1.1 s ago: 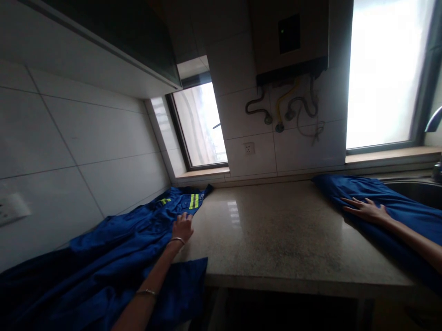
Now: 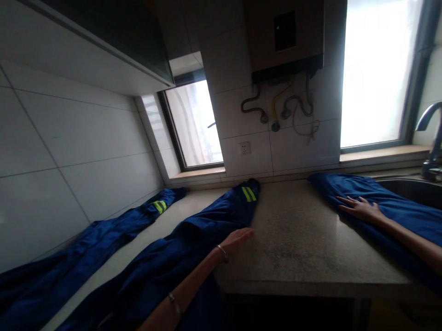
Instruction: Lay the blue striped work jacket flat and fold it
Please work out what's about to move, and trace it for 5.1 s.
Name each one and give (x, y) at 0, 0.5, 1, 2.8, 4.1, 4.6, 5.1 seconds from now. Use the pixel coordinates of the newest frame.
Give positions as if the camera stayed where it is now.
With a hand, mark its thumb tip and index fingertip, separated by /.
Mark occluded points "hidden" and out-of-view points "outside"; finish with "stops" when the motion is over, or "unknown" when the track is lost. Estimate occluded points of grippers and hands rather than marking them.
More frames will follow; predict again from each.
blue work jacket with yellow stripes: (183, 257) (221, 244) (219, 244) (269, 231) (289, 254) (305, 251) (303, 247)
left hand: (251, 231)/(256, 234) (212, 222)/(206, 209) unknown

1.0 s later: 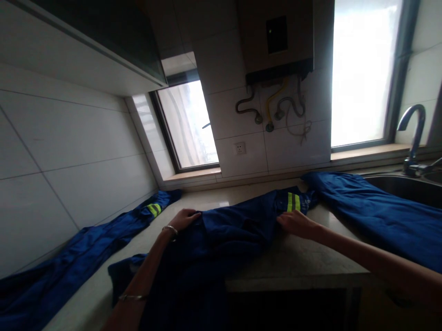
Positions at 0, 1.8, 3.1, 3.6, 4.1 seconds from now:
blue work jacket with yellow stripes: (218, 244) (265, 230) (285, 250) (300, 247) (298, 241)

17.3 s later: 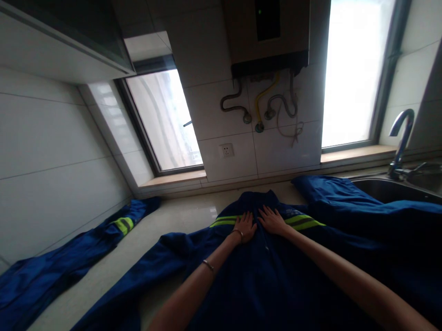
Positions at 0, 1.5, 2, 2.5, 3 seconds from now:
right hand: (259, 220)/(259, 211) (264, 210)/(263, 204) (263, 209)/(264, 205) unknown

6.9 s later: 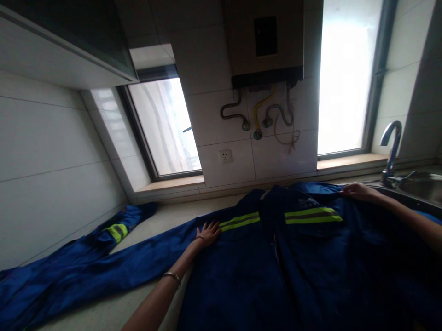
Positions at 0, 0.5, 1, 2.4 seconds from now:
left hand: (220, 230)/(219, 222) (219, 233)/(218, 224) (217, 235)/(217, 226) (245, 190)/(242, 194)

